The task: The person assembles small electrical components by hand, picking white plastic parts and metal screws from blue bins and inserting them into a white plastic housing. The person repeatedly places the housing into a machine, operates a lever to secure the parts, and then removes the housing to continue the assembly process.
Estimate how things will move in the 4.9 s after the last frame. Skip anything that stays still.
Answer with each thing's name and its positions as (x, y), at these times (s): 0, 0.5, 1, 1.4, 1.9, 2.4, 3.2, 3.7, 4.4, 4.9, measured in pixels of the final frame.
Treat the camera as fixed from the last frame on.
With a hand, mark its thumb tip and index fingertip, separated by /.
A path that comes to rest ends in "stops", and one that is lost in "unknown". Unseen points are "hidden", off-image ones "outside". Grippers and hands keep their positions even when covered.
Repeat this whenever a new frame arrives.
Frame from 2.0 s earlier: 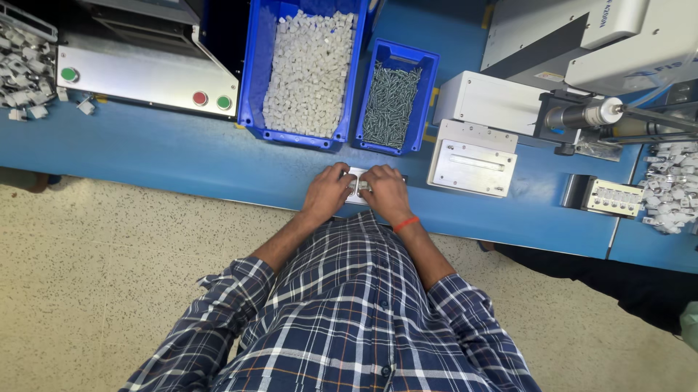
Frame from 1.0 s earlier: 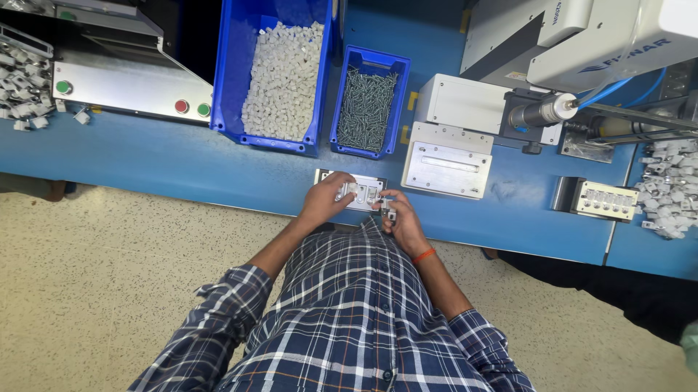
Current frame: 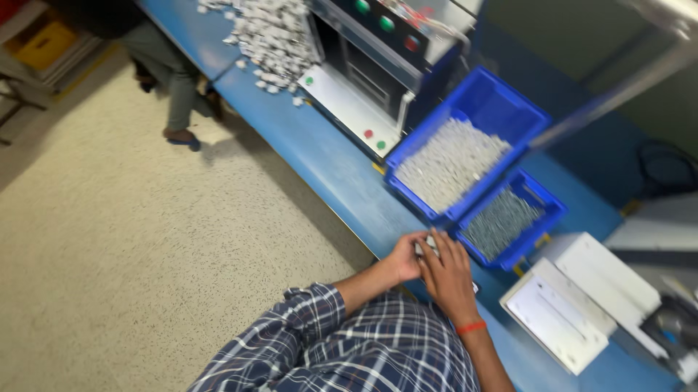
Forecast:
white five-slot fixture tray: (442, 270) (442, 264) (445, 267) (441, 268) (445, 282) (477, 317) outside outside stops
white five-slot fixture tray: outside outside outside outside outside outside outside outside (603, 357) (555, 302)
handful of white plastic switch parts: (425, 246) (326, 156) hidden hidden hidden hidden hidden hidden hidden hidden
left hand: (425, 233)/(440, 234) (318, 141)/(324, 137) (268, 57)/(270, 60) (410, 220)/(408, 210) (423, 266)/(432, 241) (415, 243)/(416, 220) (431, 252)/(420, 220) (432, 253)/(421, 218) (414, 255)/(404, 216) (415, 256)/(406, 217)
right hand: (421, 262)/(422, 241) (439, 260)/(444, 247) (438, 260)/(445, 244) (426, 274)/(451, 237) (427, 284)/(453, 253) (471, 331)/(495, 304) outside outside (587, 371)/(581, 364) (549, 317)/(538, 319)

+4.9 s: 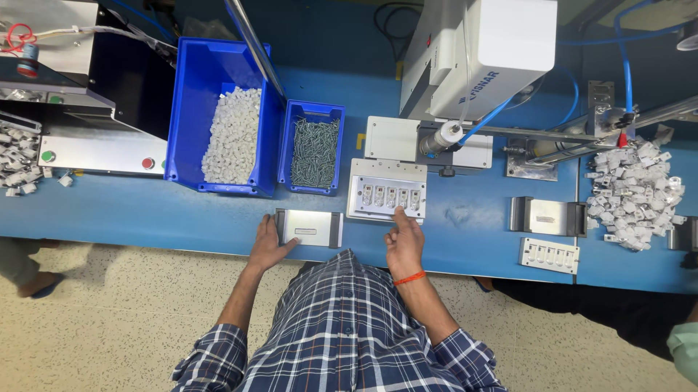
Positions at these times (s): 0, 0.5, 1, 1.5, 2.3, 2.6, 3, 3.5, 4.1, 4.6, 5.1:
left hand: (297, 242)/(269, 217) (299, 242)/(271, 215) (297, 242)/(266, 215) (297, 230)/(262, 207) (300, 206)/(302, 188) (315, 170)/(319, 154) (321, 165)/(317, 161) (326, 161)/(327, 157) (311, 162)/(312, 160) (296, 152)/(301, 147) (295, 149)/(301, 144)
right hand: (399, 209)/(397, 216) (407, 211)/(400, 215) (479, 199)/(483, 194) (459, 68)/(456, 56) (382, 261)/(406, 229) (383, 265)/(412, 229) (382, 262)/(410, 225) (381, 260)/(410, 223) stops

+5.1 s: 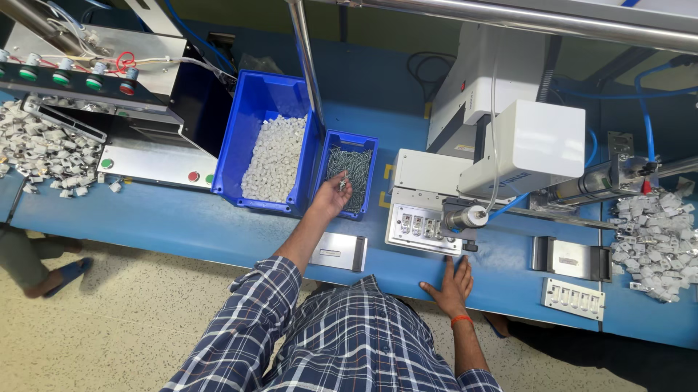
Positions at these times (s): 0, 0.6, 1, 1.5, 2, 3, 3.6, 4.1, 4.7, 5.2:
left hand: (341, 175)/(347, 170) (344, 180)/(350, 175) (346, 175)/(345, 180) (338, 176)/(350, 175) (343, 178)/(350, 177) (342, 181)/(348, 182) (342, 184)/(344, 192) (347, 182)/(347, 193) (349, 187)/(350, 188) (346, 185)/(349, 186)

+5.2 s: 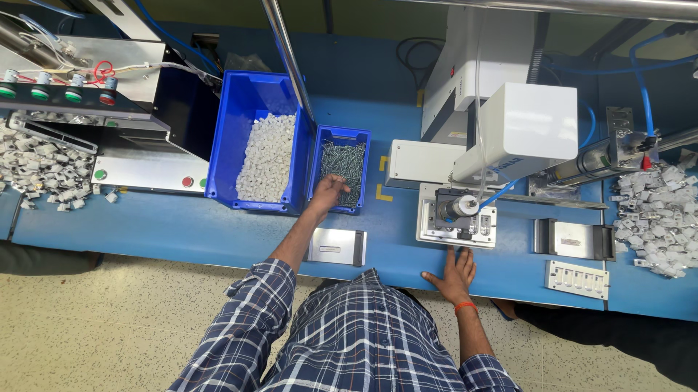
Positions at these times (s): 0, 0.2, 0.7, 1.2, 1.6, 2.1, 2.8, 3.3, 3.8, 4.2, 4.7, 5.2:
handful of small metal springs: (337, 185) (336, 186) (338, 186) (340, 236) (317, 262) (293, 269) (347, 267) (395, 265) (349, 261) (352, 261) (356, 263) (359, 264)
left hand: (341, 181)/(345, 181) (341, 180)/(342, 181) (343, 178)/(341, 181) (342, 221)/(345, 228) (320, 250)/(322, 256) (294, 253)/(301, 255) (368, 287)/(360, 285) (396, 272)/(388, 265) (353, 264)/(359, 250) (358, 263)/(364, 246) (363, 263)/(362, 226) (365, 267)/(371, 233)
right hand: (420, 274)/(450, 247) (420, 274)/(449, 247) (402, 288)/(412, 262) (384, 389)/(385, 374) (377, 389)/(378, 372) (304, 354)/(300, 334) (364, 284)/(367, 274) (405, 265)/(406, 257) (438, 230)/(440, 226) (436, 226)/(437, 224) (364, 263)/(365, 251) (365, 265)/(365, 258)

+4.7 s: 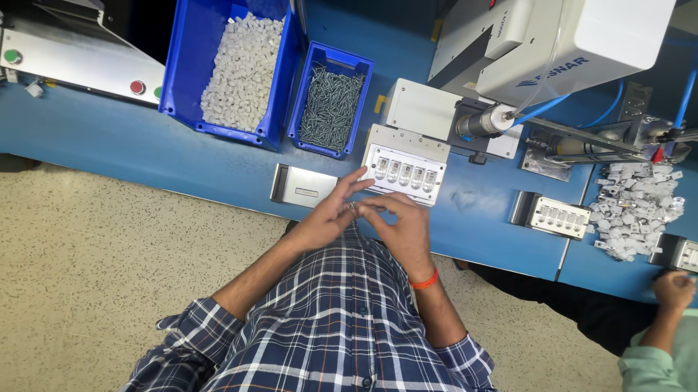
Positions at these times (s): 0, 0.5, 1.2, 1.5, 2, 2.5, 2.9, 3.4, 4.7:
handful of small metal springs: (351, 208) (354, 210) (365, 202) (364, 215) (356, 201) (354, 200) (353, 200) (362, 199) (354, 197)
left hand: (359, 209)/(365, 168) (360, 214)/(372, 178) (364, 205)/(370, 202) (363, 218)/(372, 220) (358, 202)/(365, 197) (355, 201)/(359, 195) (359, 203)/(360, 197) (363, 204)/(362, 193) (353, 196)/(363, 194)
right hand: (363, 210)/(365, 198) (361, 212)/(362, 204) (376, 207)/(374, 203) (384, 210)/(379, 208) (421, 180)/(426, 176) (421, 180)/(425, 175) (418, 180)/(421, 172) (369, 202)/(371, 197) (410, 178)/(413, 171)

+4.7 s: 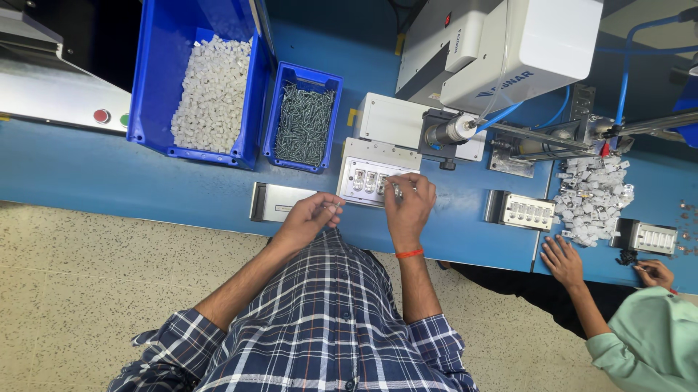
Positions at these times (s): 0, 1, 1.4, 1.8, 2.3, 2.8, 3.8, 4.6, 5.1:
handful of small metal springs: (334, 209) (334, 211) (330, 210) (330, 211) (330, 212) (330, 214) (319, 207) stops
left hand: (333, 208)/(342, 205) (334, 213)/(340, 205) (331, 212)/(337, 204) (330, 212)/(336, 204) (330, 213)/(336, 206) (329, 215)/(333, 204) (320, 206)/(324, 198) stops
right hand: (387, 186)/(389, 180) (375, 197)/(398, 172) (365, 203)/(406, 174) (370, 202)/(417, 180) (365, 206)/(398, 175) (356, 210)/(377, 183) (379, 182)/(381, 176) (373, 175)/(373, 171) (345, 207)/(375, 171)

